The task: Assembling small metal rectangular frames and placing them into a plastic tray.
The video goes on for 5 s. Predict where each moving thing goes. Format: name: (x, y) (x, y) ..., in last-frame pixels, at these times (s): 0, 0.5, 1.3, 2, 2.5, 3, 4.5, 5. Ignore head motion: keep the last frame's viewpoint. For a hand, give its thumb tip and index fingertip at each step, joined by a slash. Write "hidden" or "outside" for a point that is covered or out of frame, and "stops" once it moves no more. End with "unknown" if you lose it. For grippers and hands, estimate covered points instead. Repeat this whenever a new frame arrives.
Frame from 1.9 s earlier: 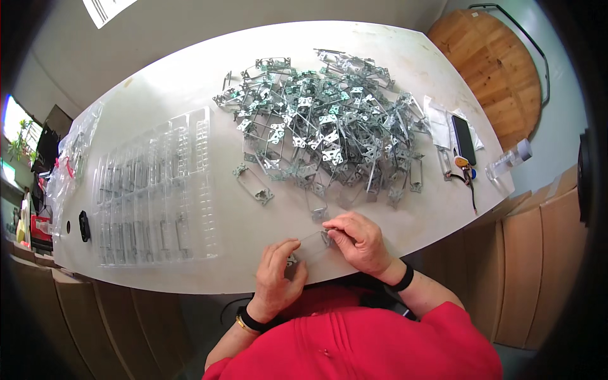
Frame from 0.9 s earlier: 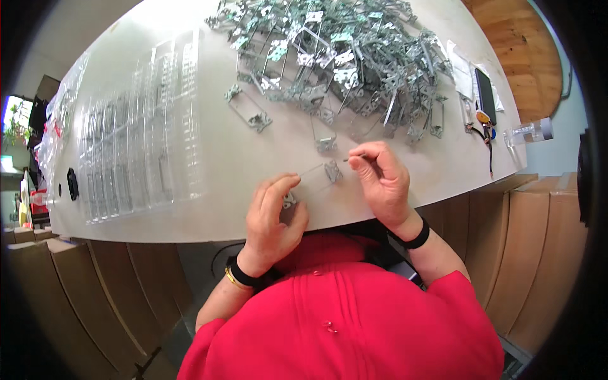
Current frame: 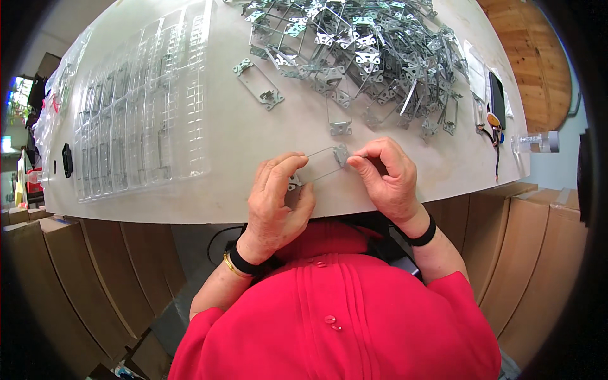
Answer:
right hand: (353, 158)/(361, 154) (349, 162)/(359, 157) (349, 166)/(358, 160) (348, 163)/(359, 160) (351, 161)/(361, 156) (346, 168)/(357, 164) (346, 162)/(345, 156) (346, 163)/(348, 154)

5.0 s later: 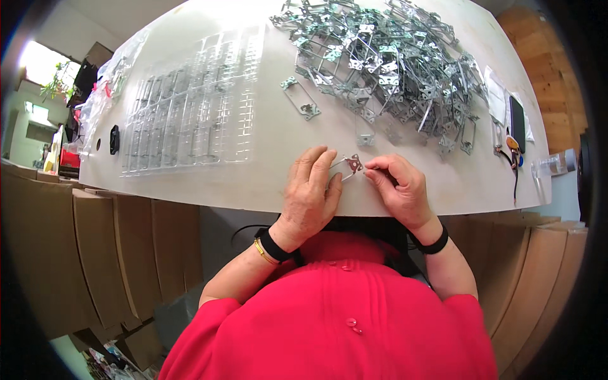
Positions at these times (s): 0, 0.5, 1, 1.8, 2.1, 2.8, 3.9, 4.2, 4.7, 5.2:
rectangular metal wire frame with end plates: (340, 171) (345, 168) (351, 178) (350, 180) (349, 181) (347, 181) (330, 175) (324, 170) (323, 152) (317, 155)
small thin metal pick tool: (368, 168) (371, 167) (388, 164) (376, 157) (373, 158) (376, 156) hidden hidden hidden hidden
left hand: (333, 175)/(334, 152) (341, 186)/(340, 155) (345, 190)/(344, 164) (344, 193)/(344, 164) (344, 193)/(343, 164) (344, 194)/(343, 165) (318, 187)/(320, 163) (316, 178)/(313, 157) (325, 160)/(315, 141) (316, 163)/(305, 144)
right hand: (370, 174)/(372, 165) (372, 170)/(375, 164) (386, 165)/(390, 159) (374, 158)/(378, 152) (372, 159)/(377, 153) (375, 158)/(374, 148) (350, 159)/(354, 155) (343, 155)/(349, 153) (336, 142)/(343, 140) (334, 145)/(341, 141)

